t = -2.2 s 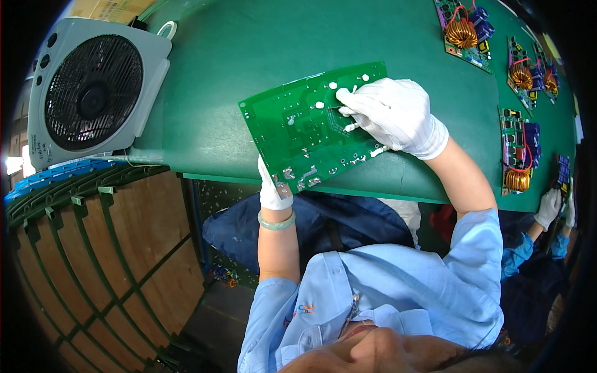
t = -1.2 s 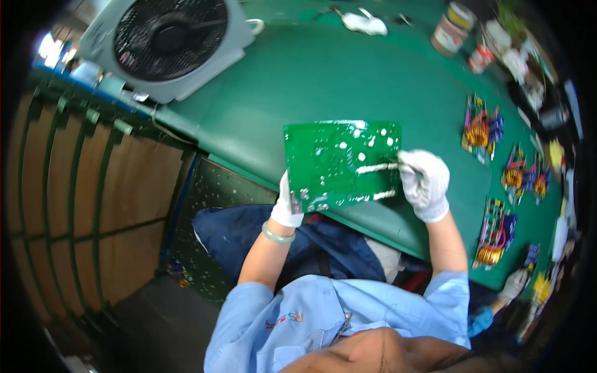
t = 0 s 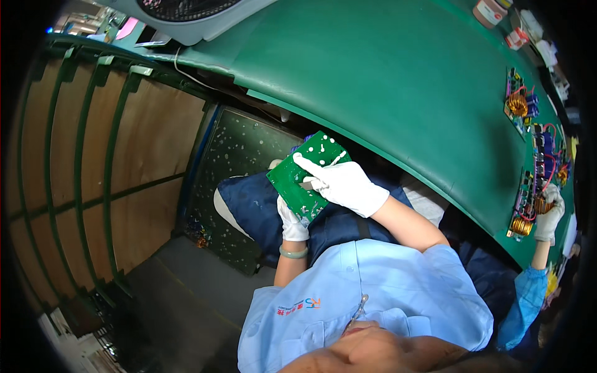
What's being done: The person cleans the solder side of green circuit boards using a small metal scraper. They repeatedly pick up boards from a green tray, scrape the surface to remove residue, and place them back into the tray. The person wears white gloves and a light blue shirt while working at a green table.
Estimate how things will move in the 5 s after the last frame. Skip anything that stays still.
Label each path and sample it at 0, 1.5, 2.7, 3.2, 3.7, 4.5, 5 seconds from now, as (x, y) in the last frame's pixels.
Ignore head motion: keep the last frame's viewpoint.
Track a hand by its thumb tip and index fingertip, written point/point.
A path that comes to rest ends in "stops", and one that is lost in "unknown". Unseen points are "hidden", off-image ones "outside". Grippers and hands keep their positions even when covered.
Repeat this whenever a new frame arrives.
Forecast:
green circuit board: (308, 175) (293, 196) (316, 133) (291, 164) (306, 159) (317, 152) (316, 154)
small metal scraper: (310, 185) (365, 163) (342, 177) (355, 181) (370, 185) (394, 179) (371, 184)
left hand: (304, 189)/(303, 178) (279, 217)/(275, 211) (287, 154)/(291, 147) (286, 195)/(279, 180) (299, 182)/(291, 166) (307, 183)/(302, 167) (304, 185)/(302, 171)
right hand: (321, 183)/(302, 163) (361, 168)/(360, 155) (348, 182)/(344, 172) (349, 182)/(344, 172) (373, 177)/(365, 168) (373, 177)/(371, 154) (366, 193)/(366, 181)

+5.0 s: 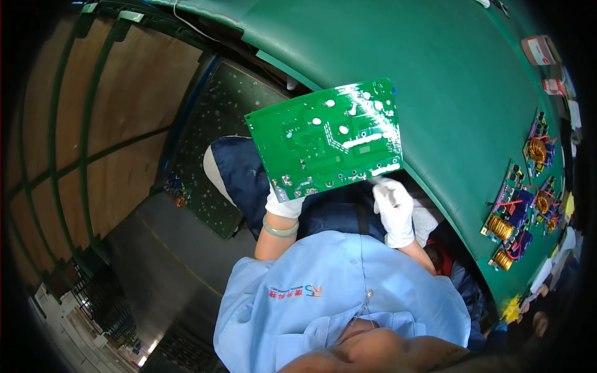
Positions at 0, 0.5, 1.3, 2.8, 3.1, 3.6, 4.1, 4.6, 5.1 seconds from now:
green circuit board: (326, 138) (323, 139) (324, 139) (324, 137) (325, 141) (336, 150) (337, 155) (322, 159) (317, 162)
small metal scraper: (379, 184) (340, 205) (343, 208) (389, 190) (404, 197) (415, 203) (414, 219) (387, 210) (386, 210)
left hand: (307, 169)/(307, 154) (304, 170)/(306, 156) (292, 165)/(299, 148) (299, 172)/(298, 155) (306, 177)/(304, 158) (311, 178)/(313, 160) (312, 187)/(313, 169) (295, 186)/(296, 171) (275, 188)/(281, 174)
right hand: (372, 193)/(375, 179) (335, 220)/(335, 197) (337, 222)/(339, 195) (386, 186)/(395, 158) (386, 187)/(395, 159) (397, 188)/(404, 165) (396, 200)/(404, 174) (383, 215)/(390, 183) (379, 212)/(390, 183)

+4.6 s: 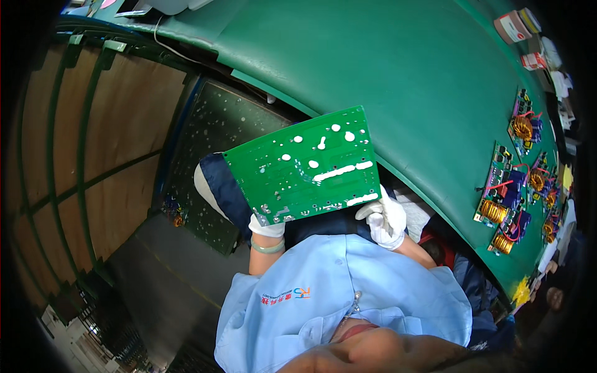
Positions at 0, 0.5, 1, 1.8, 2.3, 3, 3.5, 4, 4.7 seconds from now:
green circuit board: (305, 166) (300, 169) hidden hidden hidden (305, 196) (298, 202) (318, 190) (324, 185)
small metal scraper: (372, 208) (371, 209) (363, 182) (357, 180) (374, 141) (392, 157) (393, 169) (413, 143) (416, 138)
left hand: (284, 195)/(283, 180) (264, 198)/(269, 184) unknown
right hand: (368, 213)/(373, 181) (365, 211)/(372, 182) (374, 187)/(364, 142) (368, 187)/(355, 162) (376, 156)/(369, 125) (371, 161)/(360, 162) (370, 170)/(359, 163) (390, 143)/(376, 139) (396, 138)/(383, 131)

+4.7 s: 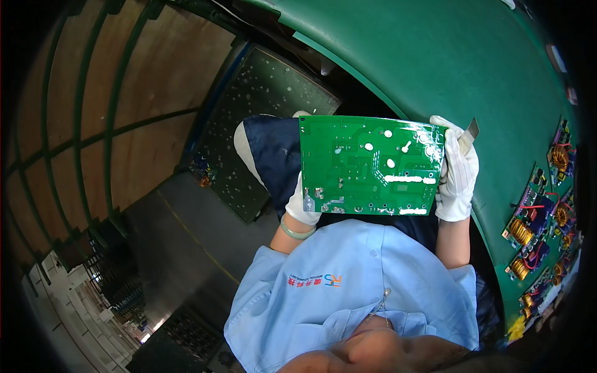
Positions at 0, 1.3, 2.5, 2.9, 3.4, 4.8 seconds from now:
green circuit board: (371, 165) (370, 154) (348, 162) (352, 161) (353, 160) (214, 154)
small metal scraper: (468, 136) (469, 137) (458, 136) (454, 134) (454, 135) (461, 79)
right hand: (450, 131)/(436, 121) (448, 132)/(441, 114) (432, 135)/(425, 111) (427, 133)/(419, 109) (428, 134)/(418, 111) (441, 81)/(434, 71)

